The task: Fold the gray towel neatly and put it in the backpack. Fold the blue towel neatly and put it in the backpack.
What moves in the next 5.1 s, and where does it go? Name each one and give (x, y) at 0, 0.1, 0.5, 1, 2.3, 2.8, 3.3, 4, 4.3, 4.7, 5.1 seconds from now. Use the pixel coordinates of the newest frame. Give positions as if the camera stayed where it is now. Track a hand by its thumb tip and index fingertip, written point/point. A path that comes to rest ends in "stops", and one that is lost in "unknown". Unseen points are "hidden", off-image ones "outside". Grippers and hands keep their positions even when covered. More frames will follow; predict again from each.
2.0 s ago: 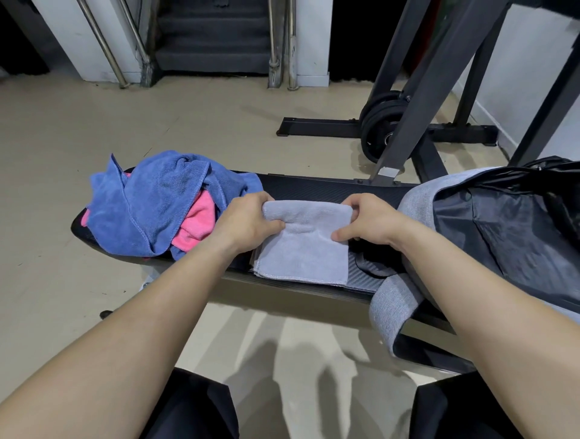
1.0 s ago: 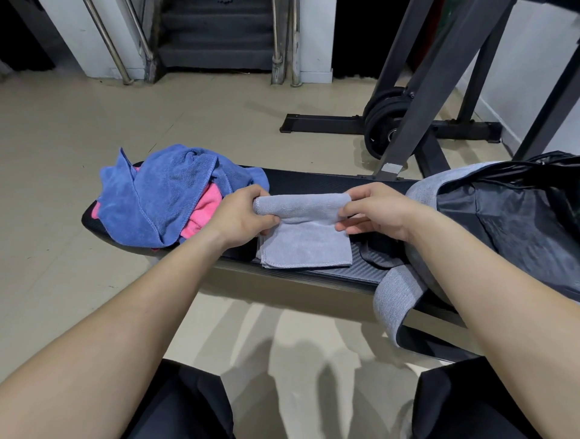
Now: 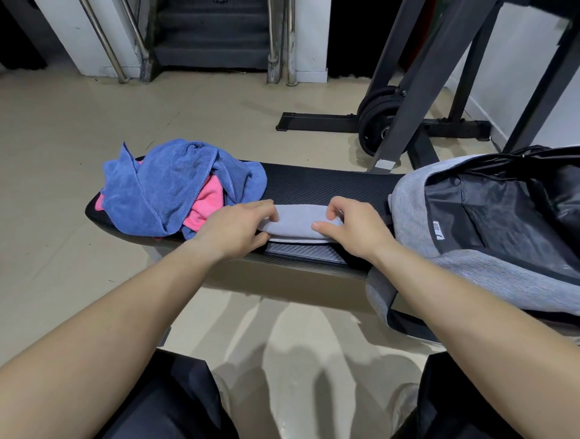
gray towel: (297, 223) (298, 223) (311, 223) (309, 224) (303, 226) (384, 201) (489, 194) (475, 186) (470, 189) (473, 182) (490, 183)
left hand: (267, 234)/(273, 221) (276, 230)/(272, 219) (302, 207)/(298, 199) (299, 204)/(296, 193) (298, 226)/(288, 202) (376, 201)/(358, 177) (478, 184)/(468, 163) (469, 174)/(470, 169) (472, 181)/(464, 177) (460, 176)/(463, 167) (346, 190)/(344, 171)
right hand: (313, 224)/(334, 223) (312, 224)/(332, 220) (311, 227)/(329, 221) (318, 197)/(316, 200) (308, 227)/(314, 208) (410, 203)/(426, 179) (539, 191)/(549, 195) (517, 181)/(510, 163) (501, 186)/(497, 185) (525, 174)/(515, 173) (394, 178)/(393, 168)

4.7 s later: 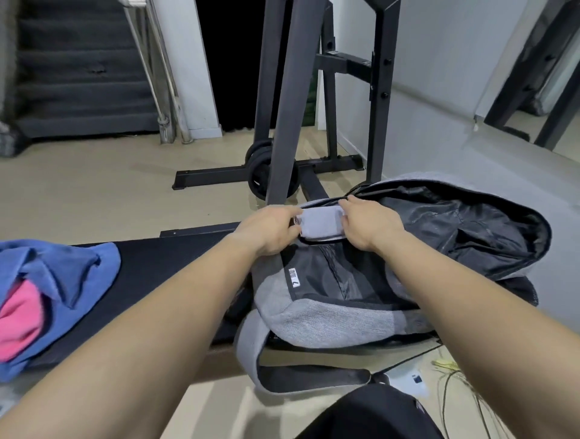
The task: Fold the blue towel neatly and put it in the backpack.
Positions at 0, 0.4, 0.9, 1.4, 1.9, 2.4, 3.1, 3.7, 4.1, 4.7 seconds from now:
gray towel: (322, 223) (334, 221) stops
blue towel: (45, 272) (45, 272) (45, 272) (45, 272) (58, 243) (115, 194) (203, 248) (197, 292) (215, 287) (204, 296)
left hand: (296, 225)/(301, 214) (174, 269)/(179, 246) outside outside outside outside (52, 253)/(28, 251) (118, 293)/(119, 286) (128, 291)/(130, 289) (136, 287)/(118, 286)
right hand: (347, 213)/(344, 211) (219, 247)/(226, 233) (18, 316)/(10, 283) outside outside outside/(12, 34) (184, 177)/(191, 185) (124, 300)/(129, 292) (173, 263)/(170, 263) (138, 286)/(137, 266)

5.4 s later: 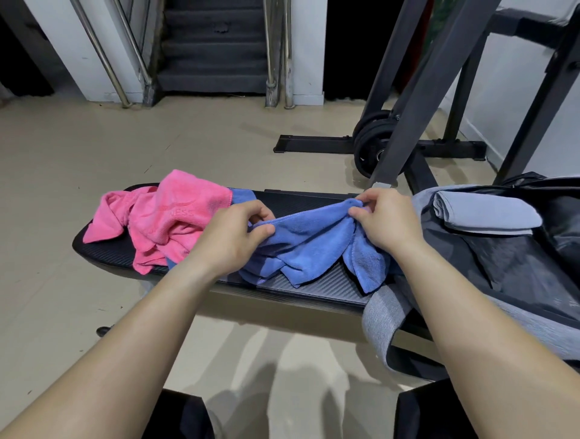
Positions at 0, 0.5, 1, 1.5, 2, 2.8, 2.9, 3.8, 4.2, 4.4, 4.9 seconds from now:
blue towel: (315, 244) (324, 252) (309, 239) (326, 245) (316, 252) (310, 256) (311, 256) (334, 209) (360, 201) (366, 194) (345, 198)
left hand: (271, 226)/(272, 225) (313, 224)/(312, 222) (276, 203)/(273, 203) (304, 227)/(324, 220) (323, 234)/(314, 231) (320, 226)/(312, 225) (321, 224)/(311, 223) (312, 255)/(293, 260) (288, 274)/(275, 273) (301, 299)/(306, 291) (227, 223)/(215, 236)
right hand: (351, 207)/(351, 204) (333, 225)/(322, 194) (355, 215)/(358, 223) (335, 226)/(341, 207) (326, 239)/(321, 208) (315, 246)/(317, 234) (313, 235)/(316, 233) (350, 101)/(344, 107) (396, 29)/(389, 40) (406, 14)/(397, 25) (444, 56)/(435, 64)

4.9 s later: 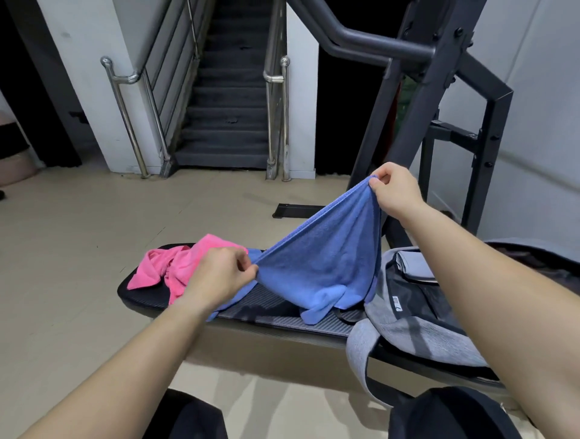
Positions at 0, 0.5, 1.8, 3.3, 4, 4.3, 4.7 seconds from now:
blue towel: (326, 253) (304, 236) (295, 225) (286, 275) (283, 291) stops
left hand: (252, 269)/(245, 277) (216, 177)/(220, 179) (217, 184)/(219, 188) (236, 213)/(234, 215) (339, 334)/(333, 316) (339, 336)/(344, 316) (336, 319)/(330, 320)
right hand: (375, 177)/(371, 180) (399, 168)/(391, 172) (377, 182)/(374, 187) (342, 222)/(341, 225) (351, 294)/(342, 293) (352, 330)/(355, 322) (335, 325)/(350, 315)

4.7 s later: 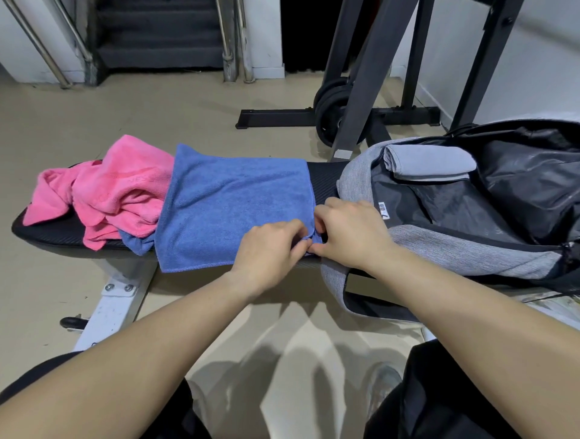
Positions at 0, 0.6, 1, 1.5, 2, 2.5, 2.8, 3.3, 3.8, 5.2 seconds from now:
blue towel: (236, 210) (237, 209) (237, 209) (235, 210) (223, 197) (228, 202) (220, 196) (204, 197) (213, 197) (229, 206)
left hand: (308, 237)/(300, 238) (315, 249)/(314, 248) (315, 249)/(316, 245) (318, 239)/(309, 236) (280, 191)/(282, 191) (266, 172)/(267, 173) (266, 165)/(266, 163) (267, 171)/(273, 167) (276, 176)/(276, 171) (217, 158)/(219, 144)
right hand: (306, 244)/(325, 230) (323, 239)/(325, 246) (324, 240)/(323, 242) (327, 232)/(314, 222) (318, 164)/(312, 168) (291, 159)/(304, 164) (285, 147)/(285, 142) (279, 173)/(280, 168) (284, 171)/(276, 171) (306, 183)/(294, 180)

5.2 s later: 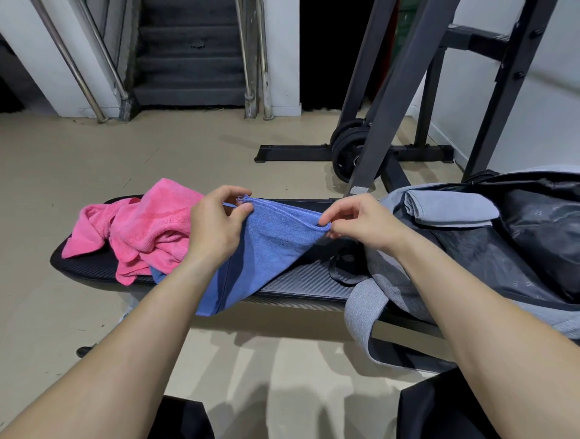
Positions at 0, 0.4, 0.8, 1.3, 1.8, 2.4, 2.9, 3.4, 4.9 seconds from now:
blue towel: (258, 249) (252, 244) (268, 170) (279, 182) (278, 238) (273, 218) (272, 230) (273, 233) (276, 236)
left hand: (249, 204)/(251, 191) (238, 193)/(240, 187) (189, 51)/(193, 48) (195, 62)/(198, 62) (235, 158)/(235, 158) (241, 169)/(244, 167) (235, 243)/(238, 238) (234, 256)/(239, 250) (272, 229)/(270, 208)
right hand: (332, 229)/(321, 227) (314, 210)/(327, 209) (318, 60)/(318, 30) (331, 59)/(326, 67) (300, 157)/(305, 160) (304, 177)/(304, 173) (309, 251)/(300, 243) (305, 256)/(300, 252) (280, 232)/(287, 210)

